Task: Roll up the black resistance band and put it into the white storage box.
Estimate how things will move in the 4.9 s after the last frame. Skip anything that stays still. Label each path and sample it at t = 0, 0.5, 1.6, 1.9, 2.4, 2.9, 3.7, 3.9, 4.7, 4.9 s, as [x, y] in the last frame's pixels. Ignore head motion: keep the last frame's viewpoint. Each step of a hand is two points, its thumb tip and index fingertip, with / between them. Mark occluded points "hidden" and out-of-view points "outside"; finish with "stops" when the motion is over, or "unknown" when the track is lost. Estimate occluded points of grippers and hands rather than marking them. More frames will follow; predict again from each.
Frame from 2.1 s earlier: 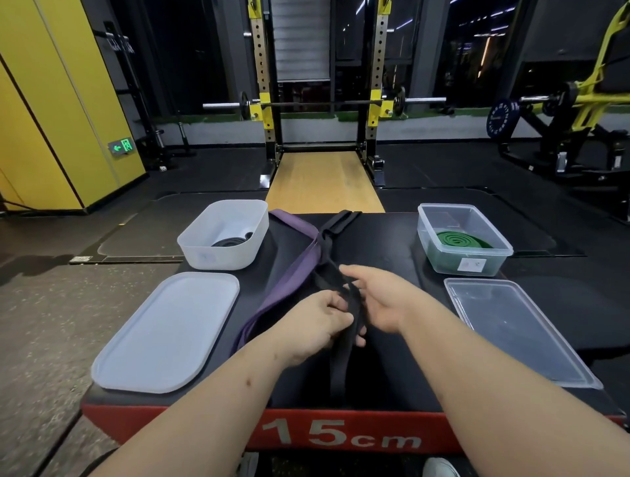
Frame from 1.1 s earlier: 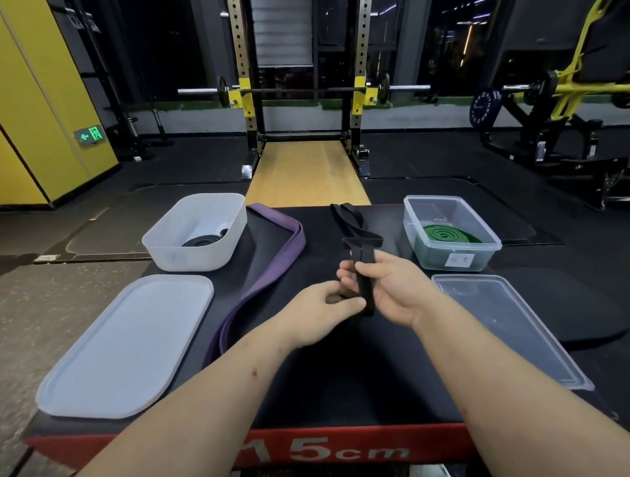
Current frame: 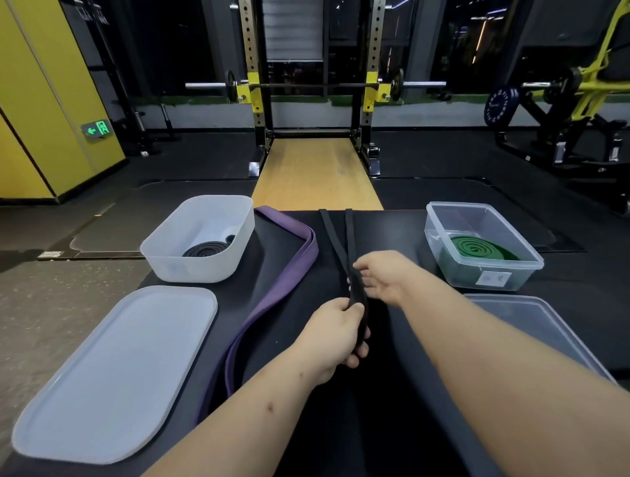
black resistance band: [353, 275] [356, 304] [360, 343] [360, 339] [364, 343] [362, 338] [357, 323] [355, 306] [352, 292] [351, 287]
left hand: [357, 306]/[365, 320] [369, 349]/[375, 361] [373, 413]/[374, 393] [374, 414]/[375, 397] [382, 418]/[385, 393] [385, 429]/[386, 390] [386, 428]/[375, 378] [373, 350]/[372, 346] [367, 345]/[361, 300] [366, 344]/[361, 299]
right hand: [356, 270]/[351, 270] [362, 334]/[361, 317] [373, 390]/[367, 361] [372, 396]/[361, 360] [383, 398]/[366, 362] [374, 345]/[374, 336] [356, 271]/[349, 259] [353, 270]/[346, 259] [338, 242]/[331, 231] [339, 231]/[334, 219]

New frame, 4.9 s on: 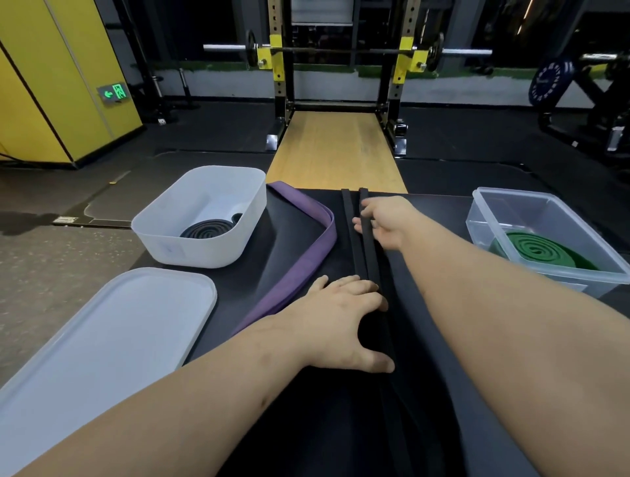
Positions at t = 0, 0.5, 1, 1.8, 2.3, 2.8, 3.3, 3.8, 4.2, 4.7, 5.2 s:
black resistance band: [374, 285] [374, 288] [371, 285] [368, 305] [375, 334] [384, 373] [390, 401] [390, 392] [391, 382] [386, 378] [387, 366]
left hand: [393, 362]/[387, 303] [392, 359]/[387, 302] [389, 359]/[385, 302] [402, 400]/[398, 338] [393, 469]/[429, 424] outside outside outside outside outside outside/[409, 458]
right hand: [364, 216]/[359, 202] [365, 214]/[350, 199] [364, 227]/[357, 216] [372, 291]/[362, 262] [395, 385]/[371, 359] [413, 465]/[403, 462] outside outside outside outside [416, 468]/[409, 465]

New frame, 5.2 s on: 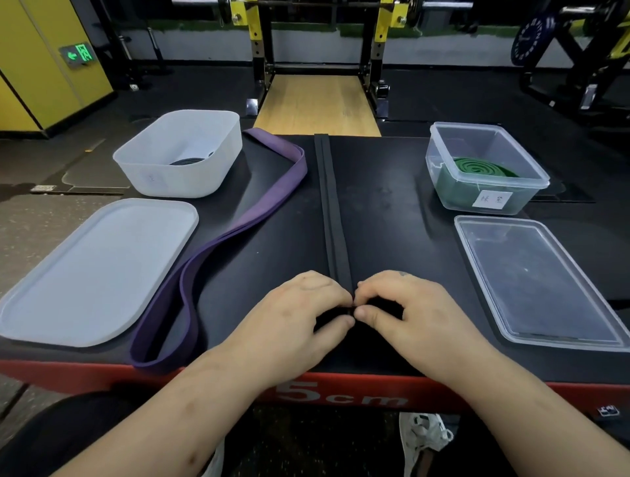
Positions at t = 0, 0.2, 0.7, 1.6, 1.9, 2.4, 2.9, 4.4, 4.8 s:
black resistance band: [337, 241] [336, 241] [335, 238] [332, 234] [332, 232] [331, 226] [332, 226] [332, 233] [332, 232]
left hand: [350, 317]/[353, 307] [347, 306]/[346, 303] [346, 320]/[354, 292] [343, 300]/[347, 282] [342, 301]/[350, 276] [342, 290]/[348, 266] [344, 302]/[349, 273] [343, 310]/[347, 276] [342, 304]/[343, 268]
right hand: [358, 311]/[352, 307] [354, 326]/[339, 300] [355, 309]/[341, 295] [350, 312]/[339, 284] [349, 295]/[336, 280] [347, 291]/[342, 283] [347, 288]/[340, 281] [353, 299]/[339, 277] [352, 291]/[337, 274]

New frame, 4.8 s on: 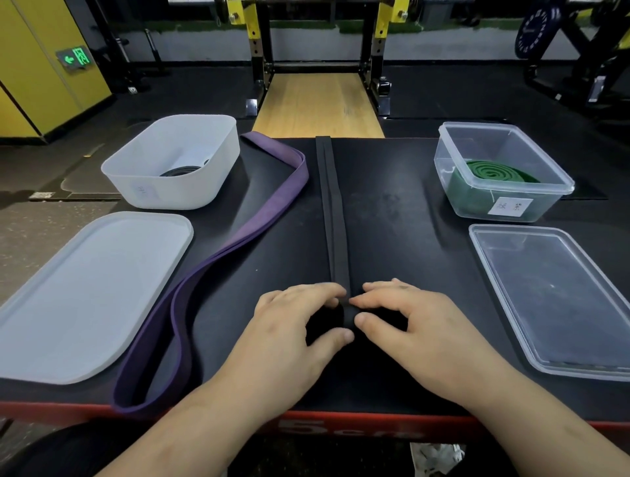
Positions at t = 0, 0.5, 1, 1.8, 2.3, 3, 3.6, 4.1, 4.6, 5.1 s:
black resistance band: [338, 251] [335, 245] [335, 239] [338, 265] [339, 258] [334, 249] [334, 245] [331, 257] [333, 250] [332, 260]
left hand: [350, 332]/[350, 290] [345, 309]/[346, 283] [344, 308]/[342, 267] [351, 358]/[356, 303] [351, 340]/[352, 298] [346, 319]/[347, 270] [346, 313]/[349, 262] [342, 332]/[345, 285] [339, 313]/[341, 266] [345, 324]/[345, 282]
right hand: [360, 317]/[344, 298] [347, 327]/[335, 286] [347, 309]/[333, 266] [353, 346]/[336, 303] [355, 325]/[339, 289] [350, 308]/[337, 280] [351, 309]/[338, 281] [343, 326]/[333, 295] [344, 321]/[333, 277] [342, 344]/[336, 289]

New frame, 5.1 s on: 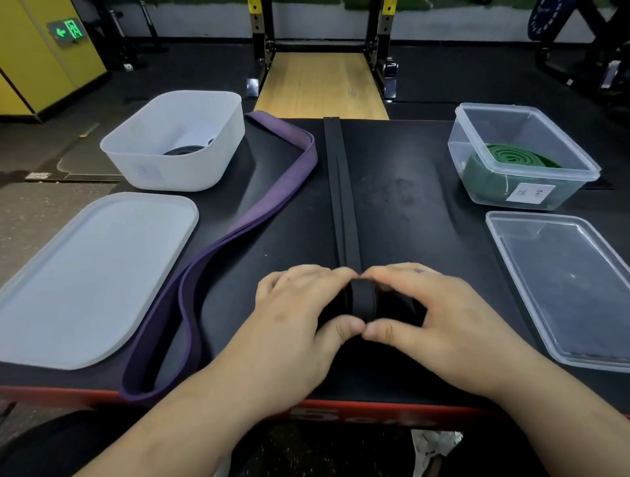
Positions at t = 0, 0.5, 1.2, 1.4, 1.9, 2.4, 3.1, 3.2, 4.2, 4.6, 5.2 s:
black resistance band: [349, 246] [350, 267] [349, 254] [349, 253] [349, 240] [344, 238] [348, 255] [349, 253] [347, 261] [346, 255] [347, 245]
left hand: [364, 313]/[361, 269] [367, 358]/[362, 294] [361, 340]/[365, 280] [362, 333]/[365, 275] [358, 309]/[356, 257] [355, 307]/[354, 249] [364, 334]/[357, 272] [365, 337]/[358, 266] [366, 344]/[361, 284] [366, 344]/[357, 266] [364, 321]/[357, 255]
right hand: [360, 334]/[354, 277] [378, 358]/[354, 306] [361, 338]/[349, 297] [364, 341]/[354, 292] [358, 316]/[349, 273] [361, 300]/[343, 255] [370, 329]/[348, 279] [368, 308]/[344, 276] [371, 329]/[350, 302] [363, 320]/[346, 274] [362, 320]/[350, 260]

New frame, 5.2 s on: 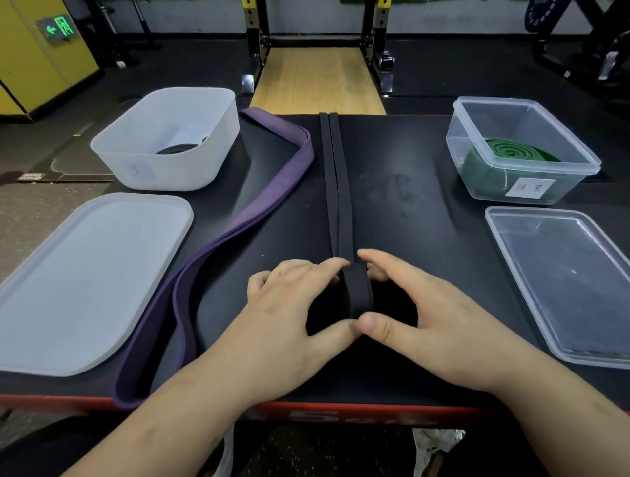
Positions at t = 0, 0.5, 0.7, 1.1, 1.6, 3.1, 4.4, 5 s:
black resistance band: [345, 244] [346, 267] [348, 265] [344, 264] [343, 253] [341, 294] [335, 302] [342, 303]
left hand: [363, 322]/[355, 254] [374, 379]/[368, 295] [376, 371]/[368, 291] [377, 372]/[373, 300] [365, 347]/[354, 261] [372, 427]/[354, 324] [371, 420]/[355, 323] [361, 413]/[353, 307]
right hand: [361, 321]/[348, 259] [370, 348]/[345, 307] [371, 335]/[344, 302] [376, 324]/[350, 276] [366, 316]/[347, 279] [350, 246]/[329, 220] [372, 356]/[340, 323] [360, 405]/[338, 320]

